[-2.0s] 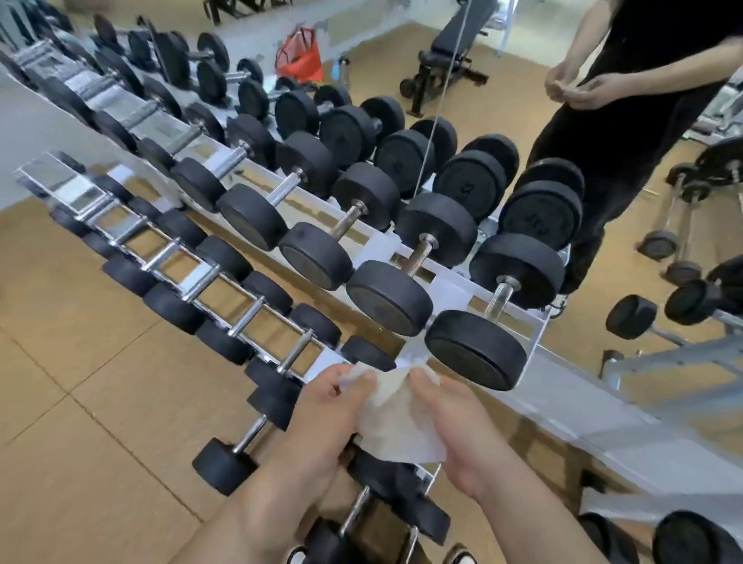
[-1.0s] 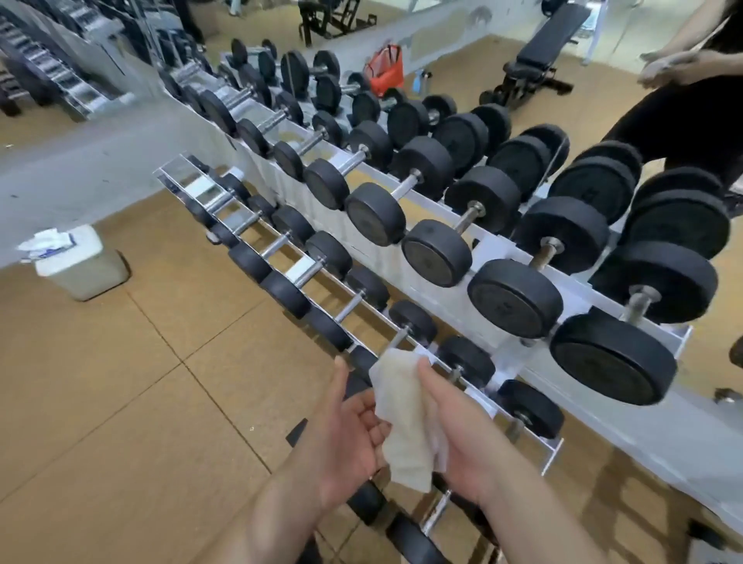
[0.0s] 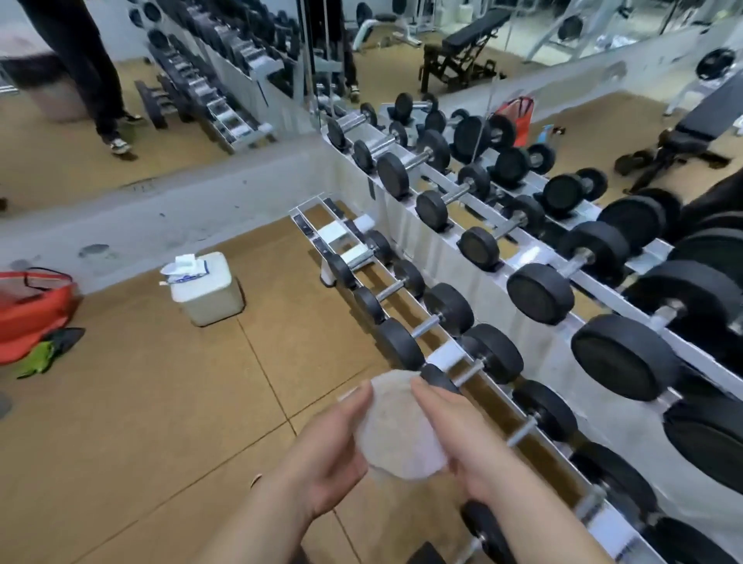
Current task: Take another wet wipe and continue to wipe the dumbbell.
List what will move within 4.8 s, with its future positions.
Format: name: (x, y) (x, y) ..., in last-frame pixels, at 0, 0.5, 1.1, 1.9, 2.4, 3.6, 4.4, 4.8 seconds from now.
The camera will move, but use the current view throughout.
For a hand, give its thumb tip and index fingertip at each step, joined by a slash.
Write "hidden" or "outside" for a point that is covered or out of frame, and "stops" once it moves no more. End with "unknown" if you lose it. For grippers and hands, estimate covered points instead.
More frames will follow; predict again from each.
white wet wipe: (398, 427) (286, 253) (328, 220) (353, 246) (351, 259) (347, 261) (356, 257) (356, 255)
left hand: (367, 387)/(394, 390) (279, 230)/(293, 243) (327, 207)/(331, 215) (355, 247)/(352, 254) (354, 255)/(358, 264) (355, 257)/(357, 262) (360, 250)/(366, 258) (358, 253)/(362, 258)
right hand: (413, 371)/(398, 385) (318, 238)/(312, 248) (365, 222)/(359, 227) (355, 254)/(352, 260) (350, 261)/(352, 258) (352, 261)/(353, 261) stops

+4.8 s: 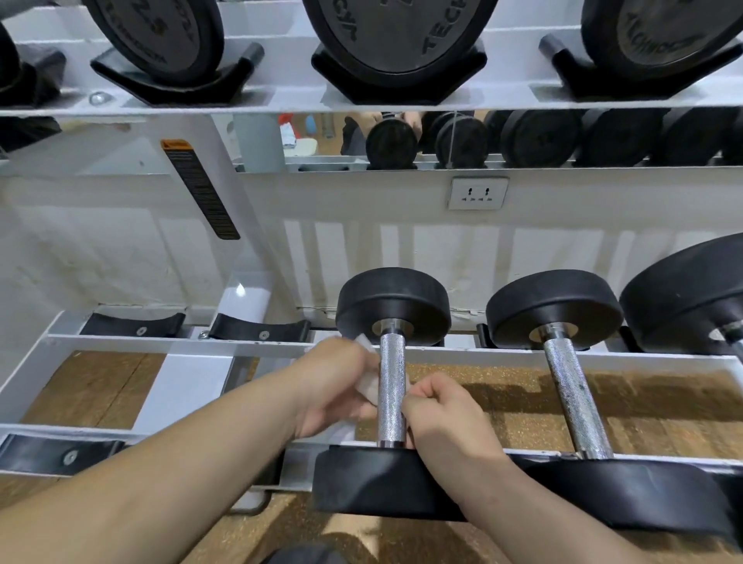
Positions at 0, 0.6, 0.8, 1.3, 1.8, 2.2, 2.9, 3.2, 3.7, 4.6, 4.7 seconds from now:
white wet wipe: (369, 378) (408, 360) (365, 387) (367, 358) (399, 353) (398, 369) (380, 409) (339, 387) (347, 392) (328, 379) (322, 372)
left hand: (374, 369)/(392, 370) (382, 362)/(406, 355) (360, 399)/(379, 404) (362, 330)/(381, 359) (389, 354)/(393, 385) (385, 361)/(386, 395) (377, 393)/(396, 421) (330, 368)/(354, 375) (345, 353)/(344, 378) (336, 347)/(343, 350) (320, 336)/(329, 340)
right hand: (411, 403)/(414, 407) (407, 405)/(410, 410) (409, 407)/(411, 410) (407, 401)/(412, 411) (415, 409)/(411, 412) (412, 406)/(412, 411) (413, 406)/(403, 410) (400, 411)/(406, 415) (361, 372)/(355, 335) (389, 352)/(387, 357) (400, 365)/(392, 351)

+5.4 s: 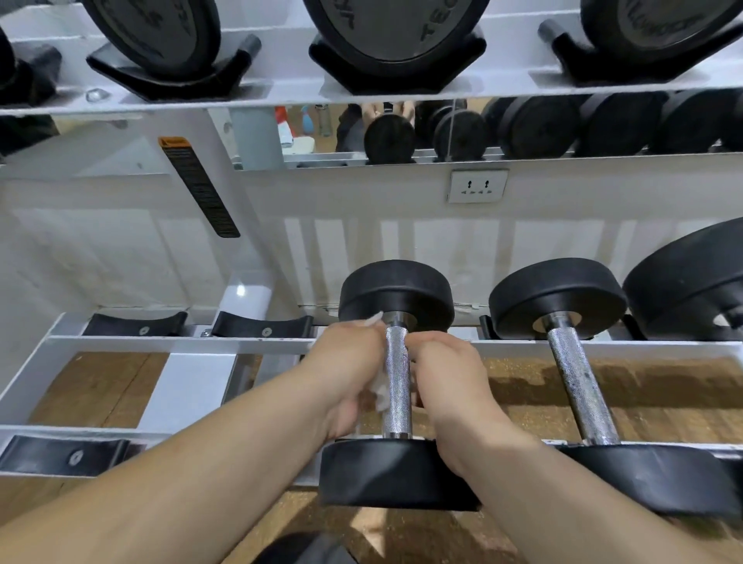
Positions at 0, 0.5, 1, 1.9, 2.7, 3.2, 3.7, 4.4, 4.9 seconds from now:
white wet wipe: (380, 381) (398, 324) (400, 324) (417, 359) (444, 364) (413, 349) (416, 347) (421, 395) (422, 367)
left hand: (390, 337)/(406, 339) (395, 345)/(409, 354) (401, 336)/(415, 347) (414, 319)/(430, 318) (362, 364)/(361, 328) (364, 370)/(379, 358) (363, 367)/(371, 352) (360, 368)/(362, 339) (394, 351)/(397, 330)
right hand: (401, 361)/(391, 361) (433, 328)/(399, 343) (449, 328)/(405, 348) (408, 349)/(399, 336) (448, 337)/(455, 329) (401, 326)/(385, 329) (415, 340)/(395, 332) (407, 384)/(375, 388) (413, 336)/(397, 346)

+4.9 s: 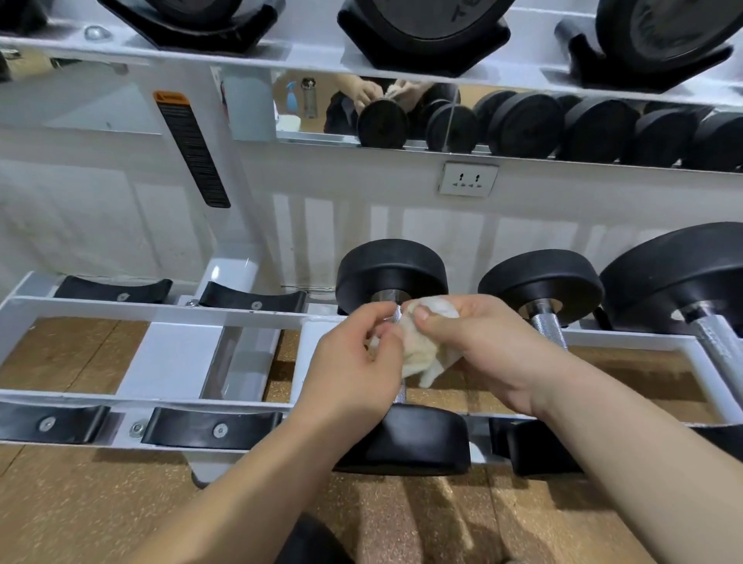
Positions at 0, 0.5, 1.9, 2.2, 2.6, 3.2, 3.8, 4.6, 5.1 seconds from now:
white wet wipe: (423, 342) (417, 336) (417, 376) (414, 348) (391, 327) (389, 370) (400, 341) (404, 332) (417, 338)
left hand: (397, 326)/(400, 306) (351, 283)/(363, 283) (368, 368)/(370, 337) (366, 369)/(372, 336) (366, 369)/(374, 340) (362, 372)/(373, 351) (405, 343)/(386, 327) (353, 369)/(419, 350) (359, 339)/(407, 336)
right hand: (416, 312)/(398, 322) (435, 314)/(429, 330) (425, 398)/(414, 386) (419, 359)/(388, 337) (417, 345)/(373, 300) (411, 369)/(355, 337) (395, 324)/(372, 317) (424, 337)/(410, 338) (429, 339)/(412, 342)

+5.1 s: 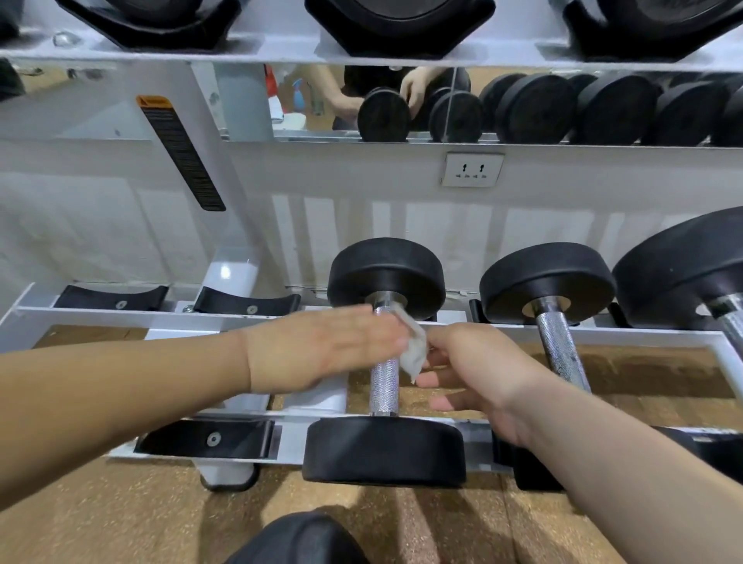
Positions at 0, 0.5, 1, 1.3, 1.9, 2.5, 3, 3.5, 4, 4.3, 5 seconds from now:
white wet wipe: (410, 341) (407, 334) (409, 339) (539, 398) (594, 354) (626, 354) (683, 284) (627, 310) (598, 343) (514, 338) (543, 371)
left hand: (349, 343)/(399, 339) (338, 349)/(406, 334) (405, 320)/(411, 288) (552, 374)/(531, 358) (603, 324)/(593, 319) (603, 365)/(620, 347) (724, 264)/(686, 268) (584, 294)/(619, 261) (612, 346)/(591, 327) (513, 334)/(508, 328) (532, 367)/(569, 357)
right hand: (422, 341)/(405, 345) (427, 345)/(416, 351) (434, 294)/(413, 320) (538, 391)/(547, 374) (632, 340)/(628, 355) (660, 321)/(644, 339) (649, 260)/(651, 258) (643, 298)/(670, 277) (628, 300)/(619, 315) (596, 331)/(597, 348) (604, 329)/(609, 340)

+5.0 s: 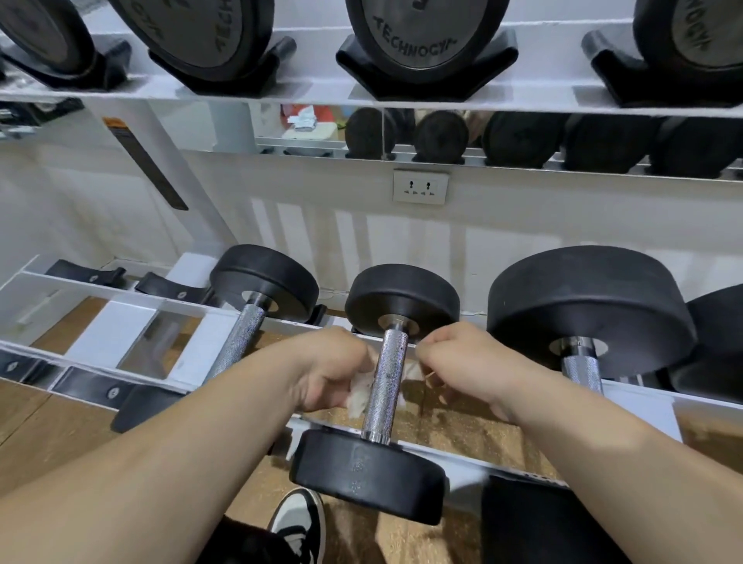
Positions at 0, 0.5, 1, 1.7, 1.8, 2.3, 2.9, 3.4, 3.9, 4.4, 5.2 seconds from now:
white wet wipe: (367, 384) (366, 356) (348, 362) (357, 383) (353, 357) (377, 349) (365, 390) (369, 398) (353, 342) (371, 391) (406, 336)
left hand: (362, 379)/(391, 375) (354, 363)/(384, 360) (347, 353)/(345, 359) (354, 369)/(357, 384) (347, 358)/(353, 373) (379, 365)/(381, 379) (356, 402)/(370, 409) (364, 402)/(367, 406) (336, 341)/(352, 351) (360, 389)/(354, 403) (398, 343)/(401, 344)
right hand: (416, 352)/(417, 363) (417, 368)/(410, 378) (403, 353)/(405, 372) (394, 307)/(422, 330) (389, 293)/(415, 278) (392, 293)/(402, 263) (390, 291)/(404, 256) (390, 291)/(406, 254) (390, 293)/(407, 255) (389, 293)/(408, 254) (406, 289)/(410, 254)

